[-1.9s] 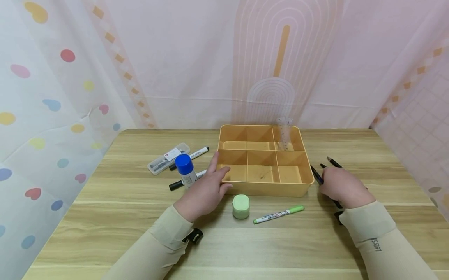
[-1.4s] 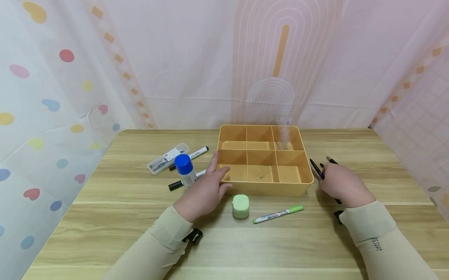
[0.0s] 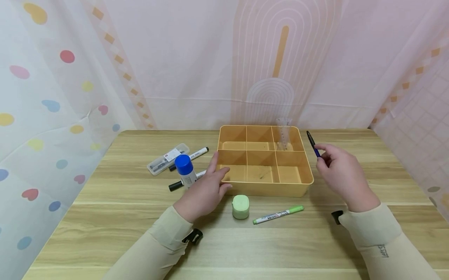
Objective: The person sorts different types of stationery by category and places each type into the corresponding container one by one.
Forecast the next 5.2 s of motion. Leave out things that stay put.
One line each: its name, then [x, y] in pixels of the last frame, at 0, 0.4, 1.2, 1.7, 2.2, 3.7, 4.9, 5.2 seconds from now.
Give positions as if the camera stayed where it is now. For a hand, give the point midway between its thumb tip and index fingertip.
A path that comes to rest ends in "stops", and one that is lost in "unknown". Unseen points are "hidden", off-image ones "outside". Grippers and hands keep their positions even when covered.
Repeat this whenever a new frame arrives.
blue and black pen: [318, 154] [310, 155] [305, 161] [300, 165] [299, 168] [298, 169] stops
right hand: [306, 152] [301, 158] [297, 164] [292, 166] [291, 170] [287, 170] stops

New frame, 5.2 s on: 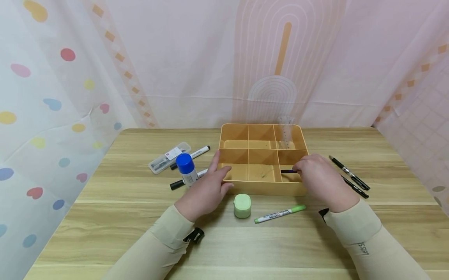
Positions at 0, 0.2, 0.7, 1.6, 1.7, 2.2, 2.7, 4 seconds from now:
right hand: [287, 171] [287, 171] [286, 172] [288, 170] [288, 169] [293, 163] [304, 157] [325, 161]

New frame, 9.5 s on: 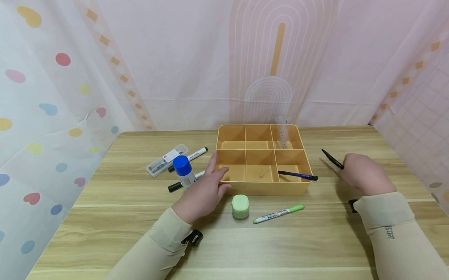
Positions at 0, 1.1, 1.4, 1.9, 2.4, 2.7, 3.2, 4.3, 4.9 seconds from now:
all-black pen: [341, 166] [337, 155] [334, 152] [329, 150] [322, 151] [317, 153] [310, 157] [302, 162] [300, 163]
right hand: [335, 174] [327, 162] [325, 159] [319, 156] [315, 155] [311, 157] [303, 159] [298, 164] [296, 165]

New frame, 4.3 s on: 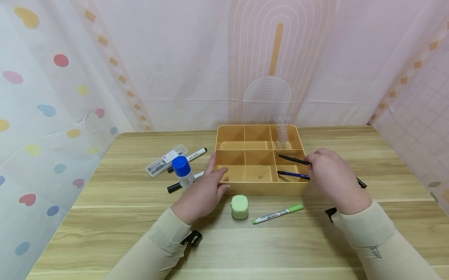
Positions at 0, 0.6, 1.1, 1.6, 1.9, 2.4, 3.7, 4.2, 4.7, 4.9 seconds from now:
all-black pen: [302, 162] [299, 163] [297, 164] [298, 166] [297, 167] [297, 168] [296, 171] stops
right hand: [297, 164] [295, 165] [293, 167] [292, 168] [291, 169] [290, 168] [289, 171] [288, 172] stops

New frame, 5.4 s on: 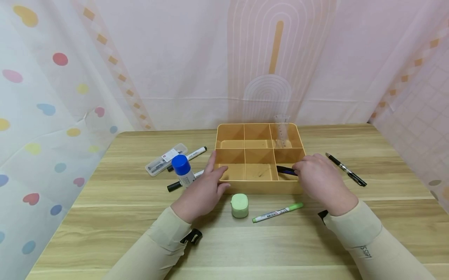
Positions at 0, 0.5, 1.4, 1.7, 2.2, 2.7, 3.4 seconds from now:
right hand: [284, 172] [284, 172] [284, 167] [289, 159] [300, 153] [312, 151] [324, 155]

